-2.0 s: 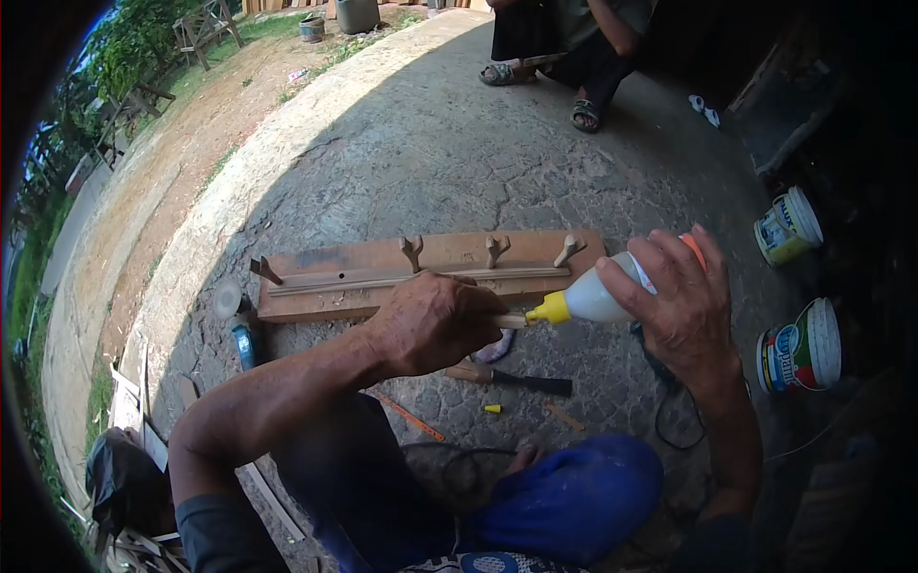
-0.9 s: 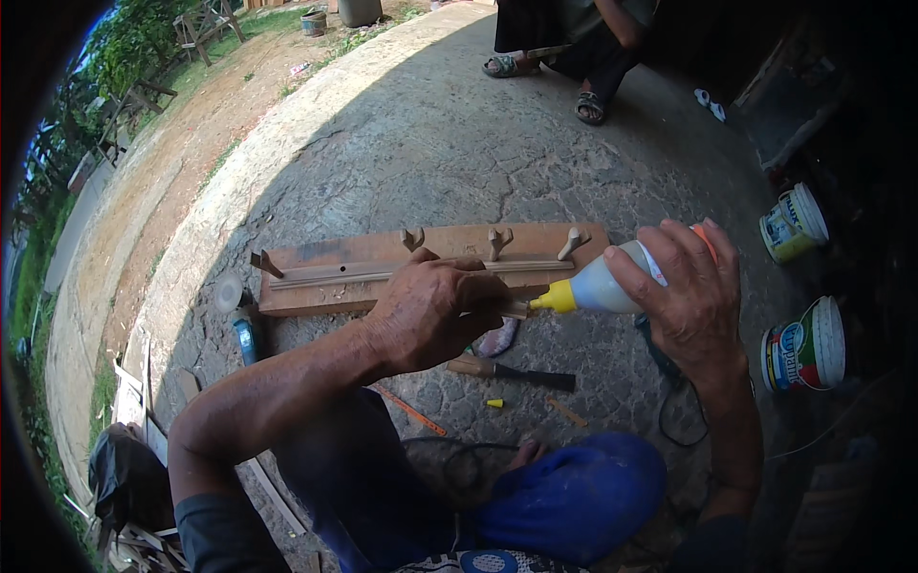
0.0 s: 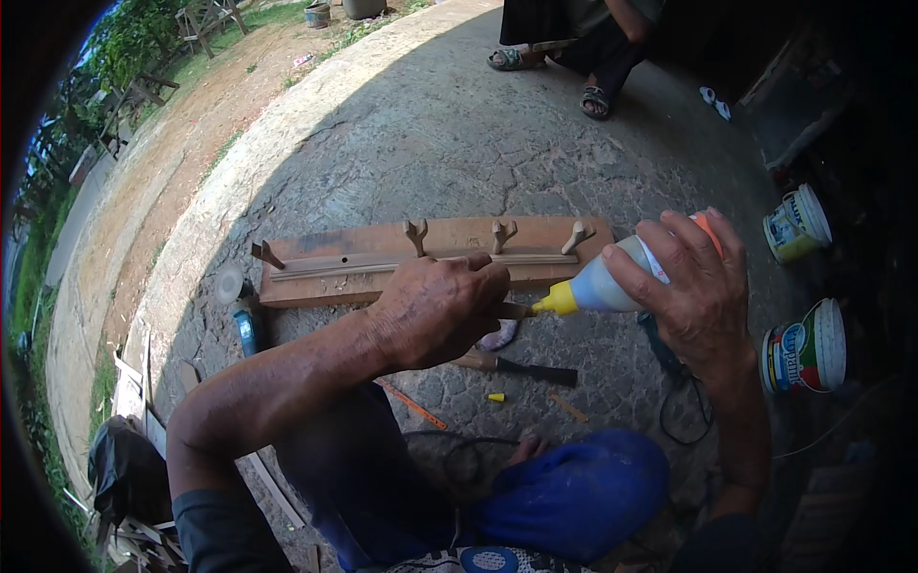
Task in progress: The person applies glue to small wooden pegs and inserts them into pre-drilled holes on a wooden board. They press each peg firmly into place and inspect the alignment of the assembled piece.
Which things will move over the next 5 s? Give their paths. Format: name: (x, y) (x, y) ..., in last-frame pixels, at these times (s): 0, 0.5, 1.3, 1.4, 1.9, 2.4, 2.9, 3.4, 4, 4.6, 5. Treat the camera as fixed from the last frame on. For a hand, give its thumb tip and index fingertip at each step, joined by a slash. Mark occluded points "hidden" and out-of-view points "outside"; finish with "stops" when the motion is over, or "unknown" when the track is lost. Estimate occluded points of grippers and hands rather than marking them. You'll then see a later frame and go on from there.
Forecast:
glue bottle with yellow nozzle: (625, 274) (619, 269) (621, 270) (622, 273) (620, 270) (615, 272) (616, 273) (618, 273) (624, 303) (615, 324) (645, 316)
Y-shaped wooden peg: (509, 309) (512, 307) (511, 303) (510, 304) (509, 301) (508, 303) (508, 303) (508, 300) (507, 276) (457, 239) (462, 242)
small flat wooden stick: (569, 407) (569, 407) (569, 407) (569, 407) (569, 407) (569, 407) (569, 407) (569, 407) (569, 407) (569, 407) (560, 391)
left hand: (498, 320)/(484, 299) (498, 321)/(504, 304) (498, 317)/(504, 298) (497, 316)/(500, 297) (493, 310)/(494, 296) (500, 307)/(488, 293) (496, 300)/(486, 288) (494, 300)/(491, 287) (498, 290)/(494, 276) (463, 260)/(447, 251) (474, 266)/(459, 255)
right hand: (640, 280)/(615, 257) (637, 276)/(607, 250) (643, 277)/(607, 247) (644, 279)/(610, 250) (644, 278)/(610, 245) (641, 279)/(604, 247) (640, 284)/(606, 246) (640, 286)/(608, 244) (593, 326)/(626, 278) (586, 339)/(617, 323) (568, 400)/(572, 391)

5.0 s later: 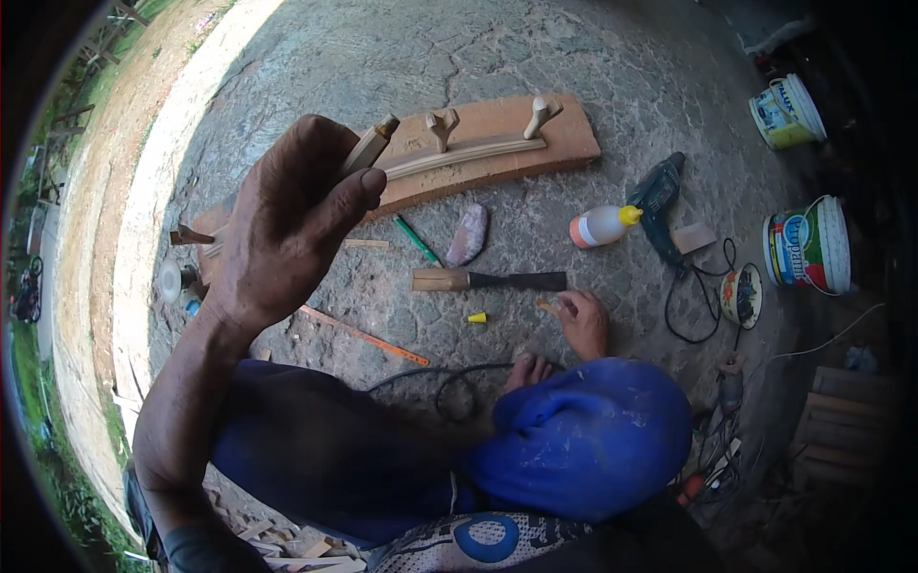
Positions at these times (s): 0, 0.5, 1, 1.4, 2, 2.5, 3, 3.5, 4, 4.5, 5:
Y-shaped wooden peg: (364, 152) (423, 170) (433, 172) (439, 176) (444, 181) (442, 187) (447, 178) (445, 185) (446, 188) (450, 178) (452, 185)
small flat wooden stick: (549, 307) (558, 259) (468, 29) (497, 63) (501, 104) (502, 127) (531, 145) (537, 137) (493, 175) (509, 157) (509, 153)
left hand: (386, 181)/(369, 170) (446, 195)/(426, 192) (449, 202)/(427, 193) (451, 208)/(430, 199) (457, 182)/(449, 202) (461, 208)/(432, 202) (461, 189)/(445, 201) (462, 211)/(440, 199) (447, 221)/(434, 202) (458, 197)/(441, 199) (455, 218)/(434, 208)
right hand: (561, 306)/(564, 295) (554, 271)/(556, 264) (548, 188)/(527, 157) (544, 186)/(522, 151) unknown

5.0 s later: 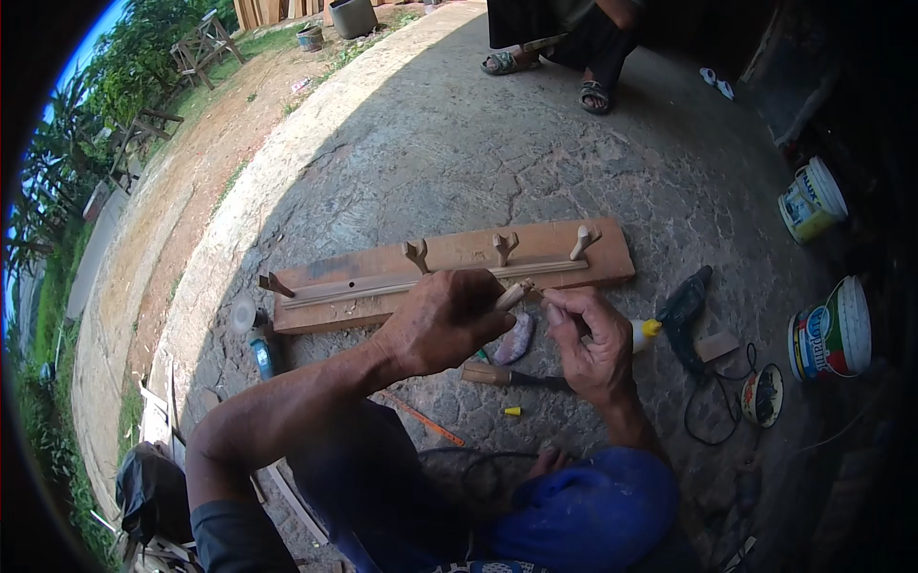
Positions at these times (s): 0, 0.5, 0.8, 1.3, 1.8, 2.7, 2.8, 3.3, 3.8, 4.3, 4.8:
Y-shaped wooden peg: (508, 298) (505, 299) (504, 299) (502, 296) (501, 296) (500, 286) (500, 287) (412, 292) (390, 284) (362, 262) (358, 266)
small flat wooden stick: (538, 291) (538, 291) (539, 292) (547, 288) (547, 283) (529, 288) (522, 296) (493, 425) stops
left hand: (507, 322)/(493, 313) (506, 324)/(490, 313) (505, 323)/(490, 313) (494, 321)/(473, 301) (491, 318)/(470, 300) (488, 311)/(482, 302) (491, 309)/(477, 305) (423, 287)/(425, 299) (372, 282)/(393, 277) (361, 310)/(341, 288) (365, 309)/(345, 287)
right hand: (555, 310)/(550, 295) (558, 311)/(554, 296) (563, 311)/(558, 295) (570, 313)/(562, 289) (572, 309)/(558, 289) (550, 308)/(539, 291) (545, 315)/(536, 300) (498, 423)/(495, 412) (394, 284)/(399, 282) (367, 264)/(366, 251) (364, 265)/(360, 254)

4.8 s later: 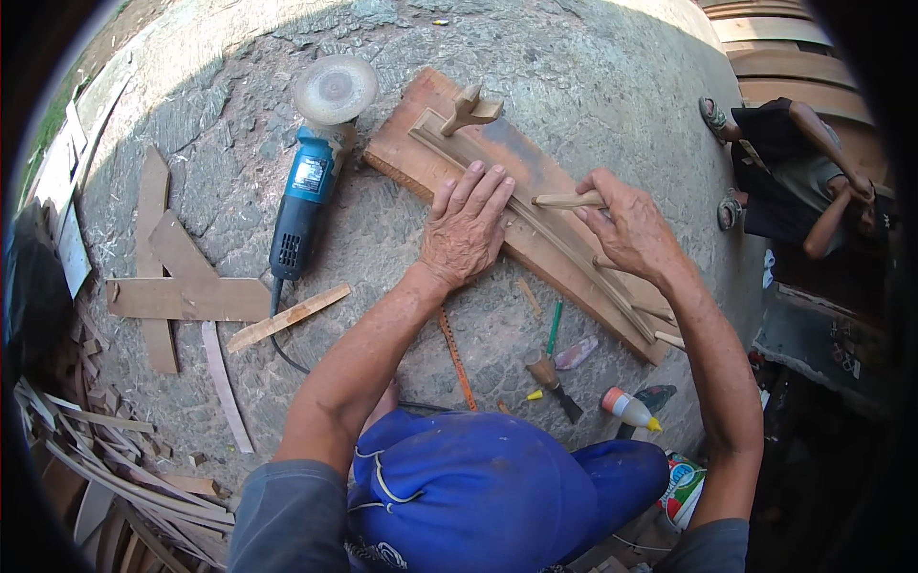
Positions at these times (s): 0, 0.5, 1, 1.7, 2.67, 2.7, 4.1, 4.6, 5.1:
Y-shaped wooden peg: (572, 201) (567, 201) (564, 198) (565, 197) (553, 202) (553, 203) (540, 211) (547, 179) (551, 169)
right hand: (584, 212)/(588, 194) (573, 201)/(579, 175) (566, 205)/(577, 172) (582, 223)/(603, 191) (576, 210)/(580, 207) (575, 211)/(580, 210) (563, 224)/(562, 218) (659, 126)/(664, 96) (574, 188)/(573, 169)

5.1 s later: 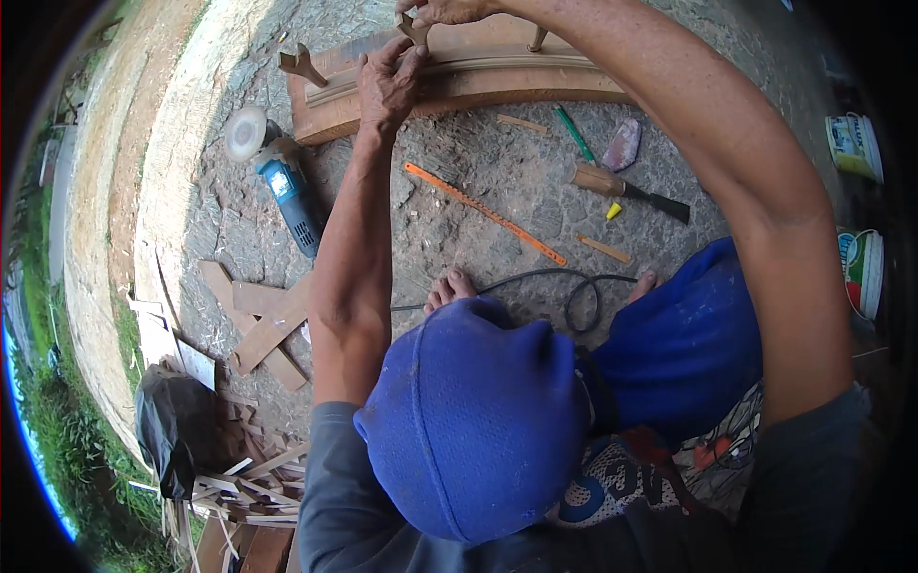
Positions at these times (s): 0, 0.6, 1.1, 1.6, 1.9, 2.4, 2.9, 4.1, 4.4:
Y-shaped wooden peg: (416, 32) (414, 35) (413, 33) (413, 33) (413, 33) (413, 33) (421, 49) (432, 47) (433, 43)
left hand: (426, 49)/(422, 40) (422, 52)/(423, 46) (425, 50)/(424, 53) (417, 54)/(419, 43) (407, 64)/(399, 40) (435, 56)/(415, 39) (433, 69)/(406, 40) (434, 72)/(405, 32) (440, 70)/(420, 41)
right hand: (419, 25)/(413, 17) (424, 39)/(419, 18) outside outside outside outside (413, 37)/(411, 38) (437, 38)/(425, 30) (425, 38)/(436, 25)

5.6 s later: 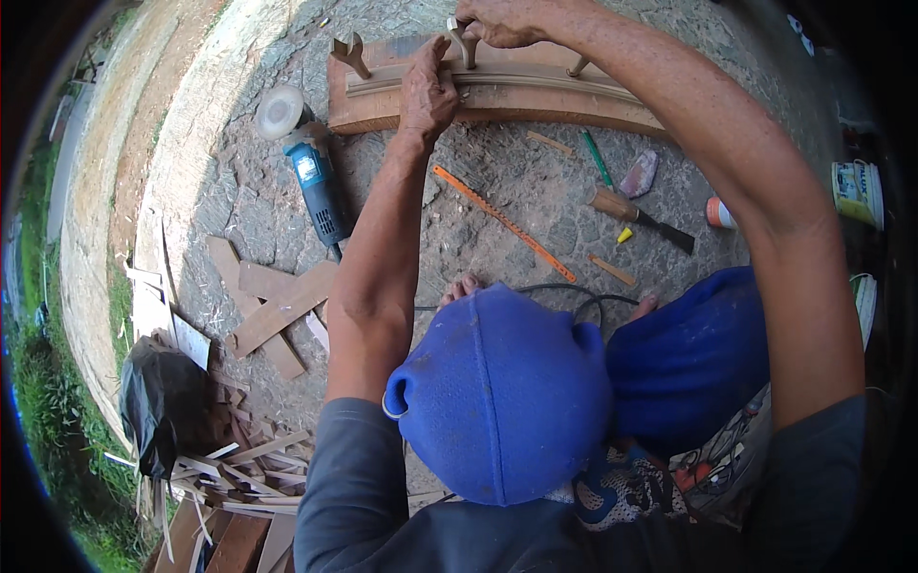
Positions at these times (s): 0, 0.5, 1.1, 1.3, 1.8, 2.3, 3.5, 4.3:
left hand: (444, 68)/(445, 36) (450, 74)/(452, 40) (456, 82)/(454, 42) (456, 83)/(456, 49) (456, 82)/(459, 52) (459, 83)/(460, 41) (472, 61)/(470, 47) (470, 62)/(472, 49)
right hand: (474, 32)/(475, 31) (475, 38)/(478, 27) (463, 49)/(473, 31) (460, 48)/(473, 29) (459, 45)/(476, 27) outside (474, 34)/(474, 33) (469, 40)/(475, 36)

